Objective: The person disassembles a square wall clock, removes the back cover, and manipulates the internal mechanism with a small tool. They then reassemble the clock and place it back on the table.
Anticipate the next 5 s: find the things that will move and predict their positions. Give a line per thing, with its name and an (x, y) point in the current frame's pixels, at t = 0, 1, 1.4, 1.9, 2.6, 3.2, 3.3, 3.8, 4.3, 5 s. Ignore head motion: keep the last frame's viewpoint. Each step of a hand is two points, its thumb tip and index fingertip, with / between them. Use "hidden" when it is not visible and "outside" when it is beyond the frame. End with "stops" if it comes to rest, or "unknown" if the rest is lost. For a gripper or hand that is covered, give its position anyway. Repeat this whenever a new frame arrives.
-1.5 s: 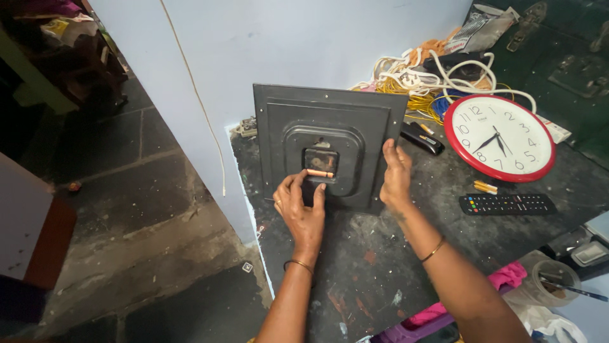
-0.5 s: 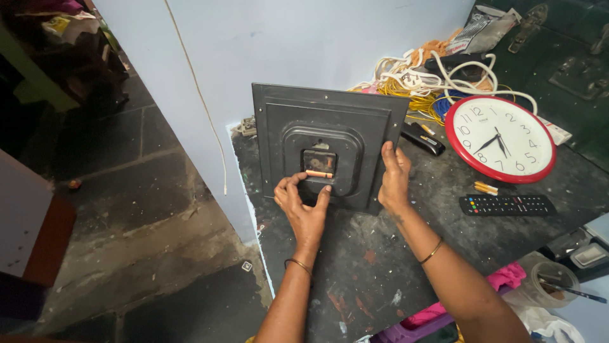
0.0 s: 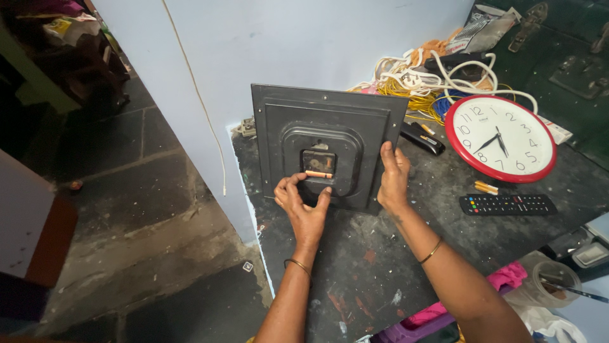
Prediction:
left hand: (329, 191)/(305, 176) (331, 192)/(303, 177) (327, 192)/(301, 176) (343, 192)/(301, 175) (338, 189)/(299, 175) (332, 189)/(300, 175) (332, 188)/(299, 175) (320, 185)/(299, 177) (316, 183)/(299, 179) (300, 187)/(301, 180)
right hand: (388, 146)/(376, 149) (388, 146)/(375, 149) (386, 145)/(373, 145) (385, 146)/(374, 150) (384, 148)/(376, 159) (384, 149)/(373, 147) (384, 150)/(373, 147) (383, 149)/(372, 151) (384, 151)/(372, 151) (384, 150)/(378, 166)

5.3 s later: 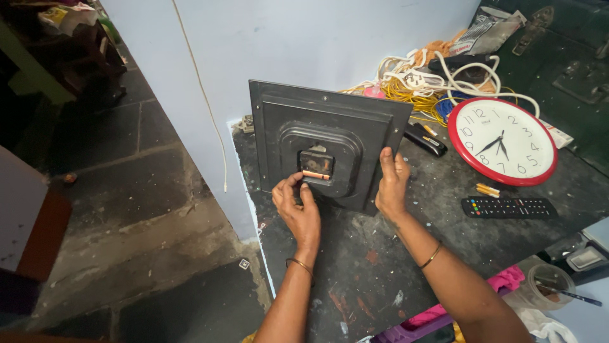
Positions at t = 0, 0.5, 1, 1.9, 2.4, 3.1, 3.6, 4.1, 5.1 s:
square dark grey wall clock: (323, 151) (319, 153) (315, 154) (313, 153) (310, 153) (309, 155) (311, 154) (312, 153) (307, 153)
left hand: (305, 187)/(302, 177) (320, 182)/(297, 171) (322, 183)/(304, 176) (320, 183)/(306, 173) (318, 186)/(273, 155) (318, 187)/(277, 156) (310, 183)/(276, 156) (320, 186)/(279, 156) (317, 188)/(271, 155)
right hand: (388, 150)/(376, 155) (387, 151)/(375, 153) (382, 153)/(371, 156) (380, 156)/(369, 154) (377, 157)/(367, 154) (375, 160)/(367, 157) (378, 158)/(367, 161) (378, 158)/(368, 158) (374, 164)/(366, 169)

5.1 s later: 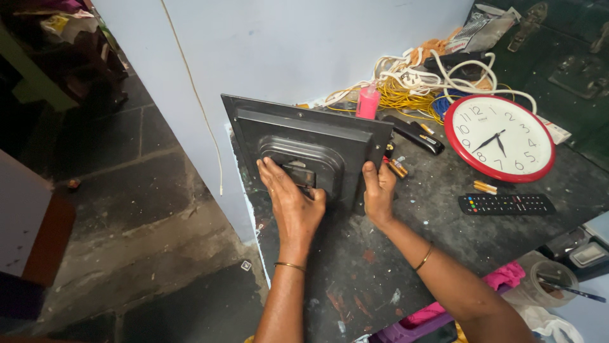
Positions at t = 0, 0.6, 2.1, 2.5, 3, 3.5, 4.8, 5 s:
copper-coloured AA battery: hidden hidden (300, 185) (300, 184) (302, 182) (301, 181) (291, 188) (287, 190)
left hand: (312, 190)/(264, 158) (311, 191)/(264, 159) (312, 190)/(259, 157) (312, 190)/(259, 157) (313, 189)/(295, 182) (314, 185)/(297, 182) (297, 188)/(288, 184) (291, 186)/(285, 181)
right hand: (369, 164)/(361, 169) (369, 166)/(359, 166) (370, 165)/(361, 162) (369, 163)/(360, 161) (370, 161)/(363, 149) stops

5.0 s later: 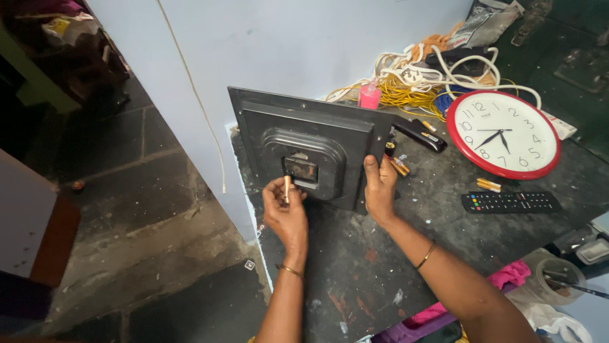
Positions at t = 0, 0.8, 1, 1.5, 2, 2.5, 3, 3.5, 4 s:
square dark grey wall clock: (305, 152) (333, 146) (338, 146) (343, 139) (367, 118) stops
copper-coloured AA battery: (287, 189) (313, 191) (320, 191) (338, 193) (347, 197) (354, 201) (351, 205) (344, 198) (340, 199)
left hand: (291, 184)/(285, 179) (273, 184)/(271, 180) (278, 183)/(275, 180) (340, 193)/(336, 190) (357, 212)/(352, 209) (355, 206)/(354, 201) (356, 214)/(349, 204) (346, 199)/(349, 194) (342, 196)/(343, 189)
right hand: (370, 157)/(362, 149) (398, 136)/(385, 133) (399, 134)/(387, 131) (407, 132)/(396, 131) (435, 124)/(421, 121) (441, 125)/(428, 121) stops

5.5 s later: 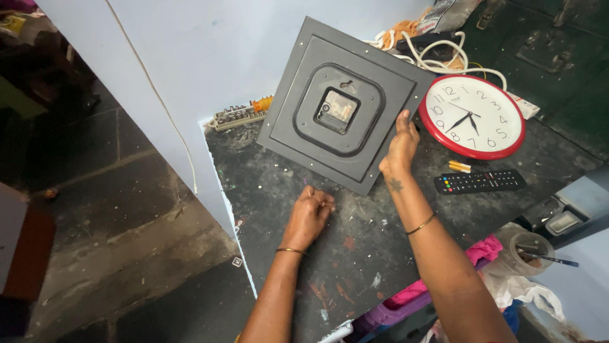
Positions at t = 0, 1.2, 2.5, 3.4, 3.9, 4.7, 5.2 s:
square dark grey wall clock: (339, 108) (341, 108) (343, 107) (324, 125) (303, 140) (293, 148) (293, 148)
left hand: (329, 206)/(332, 200) (321, 202)/(320, 193) (315, 202)/(311, 189) (266, 178)/(262, 176) (311, 183)/(303, 171) (296, 183)/(282, 176) (315, 188)/(314, 175)
right hand: (406, 112)/(394, 108) (407, 111)/(395, 110) (410, 111)/(399, 108) (389, 112)/(380, 109) (371, 118)/(358, 116) (362, 126)/(352, 133) (362, 126)/(352, 132)

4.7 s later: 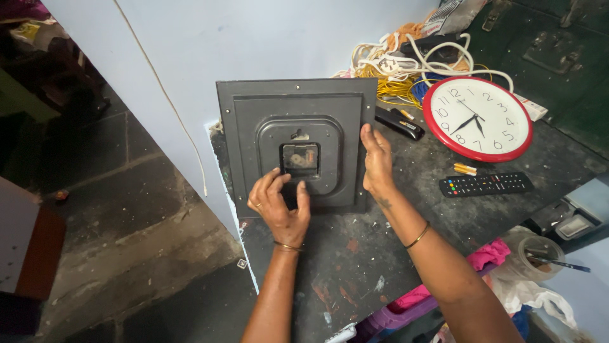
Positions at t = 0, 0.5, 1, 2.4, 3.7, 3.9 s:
left hand: (301, 184)/(288, 177) (321, 189)/(319, 176) (315, 187)/(312, 185) (292, 180)/(288, 176) (284, 187)/(279, 193) (254, 185)/(240, 179)

